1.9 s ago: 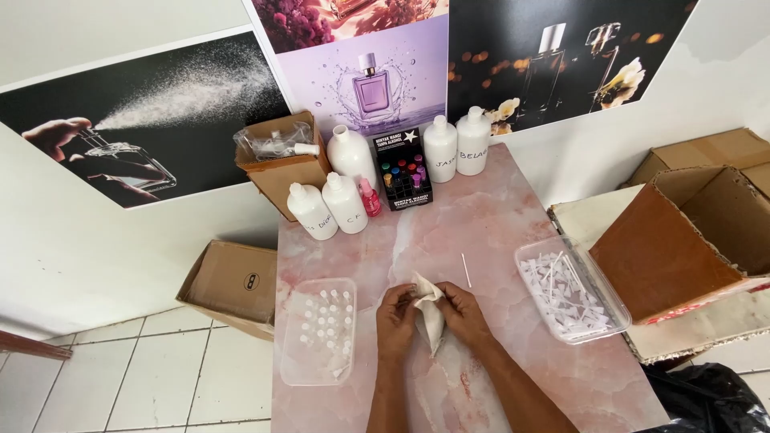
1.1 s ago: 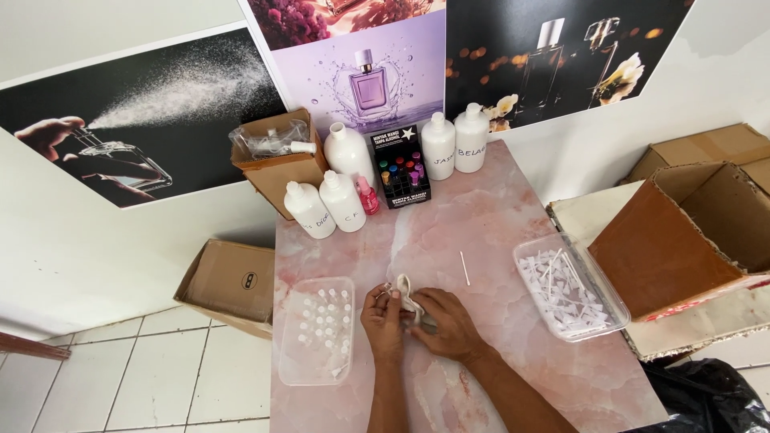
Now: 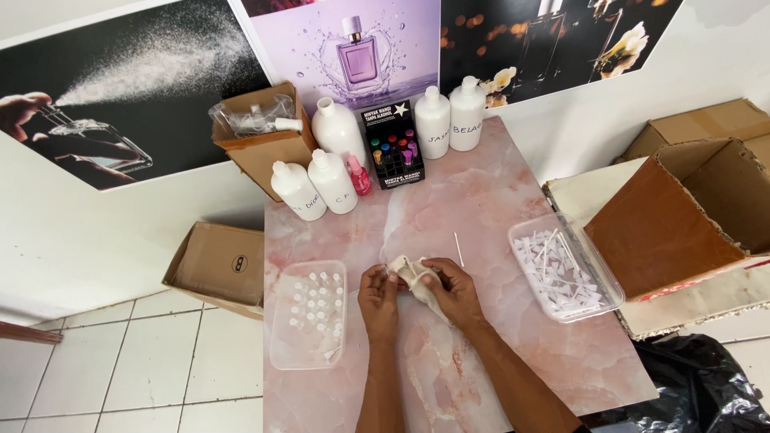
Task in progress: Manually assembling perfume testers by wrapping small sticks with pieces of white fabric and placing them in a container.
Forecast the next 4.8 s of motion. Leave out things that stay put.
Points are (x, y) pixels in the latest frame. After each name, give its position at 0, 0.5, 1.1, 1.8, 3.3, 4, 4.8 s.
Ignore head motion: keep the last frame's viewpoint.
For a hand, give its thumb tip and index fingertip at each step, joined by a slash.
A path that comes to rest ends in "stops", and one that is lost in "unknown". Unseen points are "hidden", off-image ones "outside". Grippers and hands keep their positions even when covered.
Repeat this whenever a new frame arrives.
off-white cloth: (419, 283) (416, 282) (404, 276) (429, 280) (405, 293) (421, 304) (418, 293)
left hand: (392, 274)/(384, 265) (390, 272)/(384, 267) (381, 274)/(379, 267) (400, 279)/(397, 267) (399, 285)/(403, 274) (402, 283)/(412, 289) (407, 285)/(409, 279)
right hand: (423, 276)/(420, 263) (432, 268)/(429, 262) (413, 294)/(413, 282) (460, 260)/(451, 265) (412, 282)/(403, 269) (418, 300)/(419, 282) (416, 293)/(417, 280)

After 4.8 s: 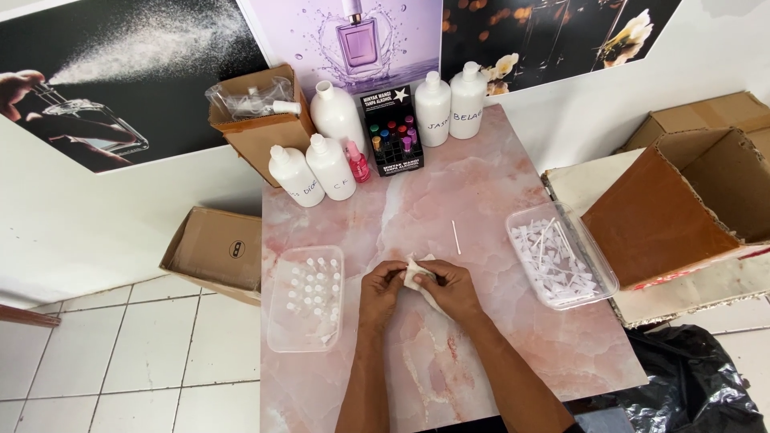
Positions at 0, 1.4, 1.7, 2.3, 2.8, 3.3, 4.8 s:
off-white cloth: (416, 278) (412, 268) (422, 267) (420, 273) (416, 281) (439, 262) (411, 292)
white cotton swab: (456, 237) (456, 237) (456, 237) (456, 237) (456, 237) (456, 237) (434, 252)
small clear glass vial: hidden hidden (405, 271) (403, 267) (395, 267) (388, 267) (412, 268)
left hand: (405, 270)/(407, 264) (408, 271)/(409, 267) (415, 276)/(411, 261) (410, 270)/(399, 259) (410, 276)/(407, 259) (392, 270)/(382, 262) (416, 275)/(413, 262)
right hand: (414, 278)/(415, 265) (422, 278)/(416, 259) (413, 283)/(416, 270) (419, 276)/(415, 274) (419, 274)/(412, 261) (405, 284)/(401, 275) (426, 257)/(431, 249)

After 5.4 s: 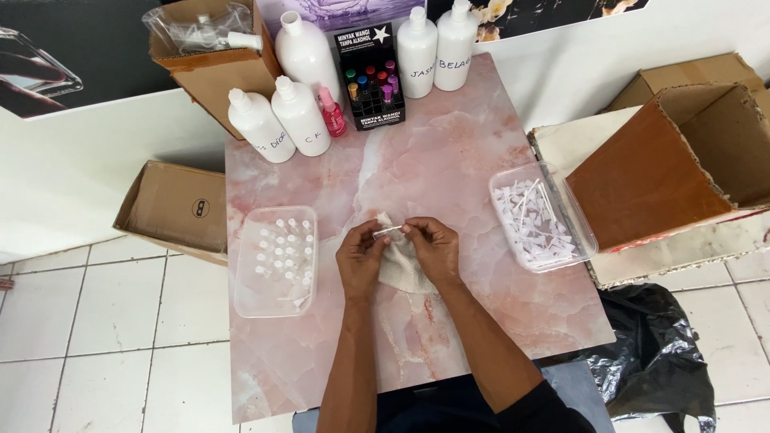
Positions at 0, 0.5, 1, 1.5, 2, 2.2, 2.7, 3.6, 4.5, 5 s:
white cotton swab: (393, 229) (380, 231) (382, 232) (380, 238) (380, 239) (381, 235) (381, 236) stops
small clear glass vial: (381, 233) (368, 229) (371, 229) (368, 235) (367, 237) (368, 232) (370, 232) (368, 235) (371, 232) (364, 235)
left hand: (389, 237)/(378, 220) (374, 234)/(359, 219) (375, 238)/(362, 223) (373, 239)/(367, 223) (379, 241)/(357, 218) (380, 240)/(360, 221) (377, 238)/(366, 221) (377, 240)/(368, 222) (378, 241)/(370, 225) (372, 239)/(361, 222)
right hand: (405, 224)/(405, 220) (390, 236)/(389, 234) (396, 233)/(388, 234) (390, 237)/(386, 240) stops

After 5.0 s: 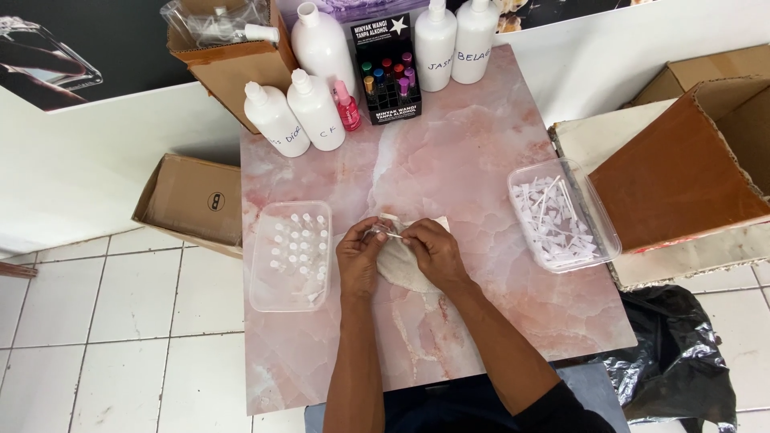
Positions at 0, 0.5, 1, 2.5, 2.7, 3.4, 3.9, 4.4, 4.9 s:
left hand: (387, 234)/(376, 217) (393, 242)/(385, 221) (389, 224)/(386, 218) (380, 230)/(375, 220) (386, 229)/(382, 217) (381, 220)/(389, 233) (390, 234)/(392, 224) (363, 219)/(390, 224) (384, 237)/(380, 221)

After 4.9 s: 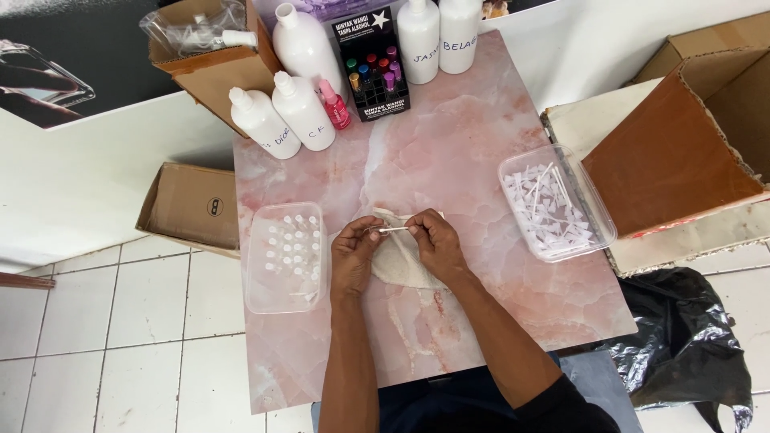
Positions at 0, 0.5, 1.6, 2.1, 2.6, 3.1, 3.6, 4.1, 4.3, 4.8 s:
left hand: (377, 233)/(372, 218) (370, 233)/(370, 205) (386, 238)/(377, 226) (355, 220)/(376, 214) (376, 232)/(378, 222) (383, 237)/(376, 221) (356, 219)/(376, 217) (384, 237)/(376, 218) (392, 242)/(385, 226) (393, 246)/(383, 231)

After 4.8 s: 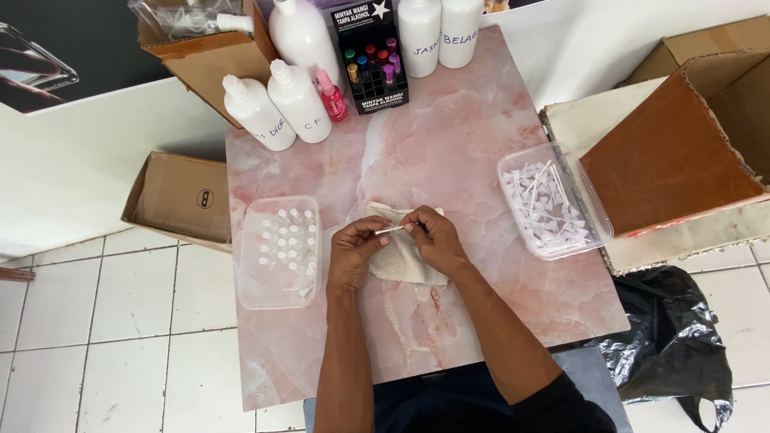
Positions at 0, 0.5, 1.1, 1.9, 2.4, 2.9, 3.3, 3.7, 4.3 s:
left hand: (391, 240)/(380, 226) (381, 216)/(386, 217) (385, 232)/(380, 223) (359, 212)/(380, 213) (381, 234)/(374, 217) (379, 230)/(371, 207) (378, 224)/(380, 216) (375, 230)/(370, 219) (373, 212)/(386, 220)

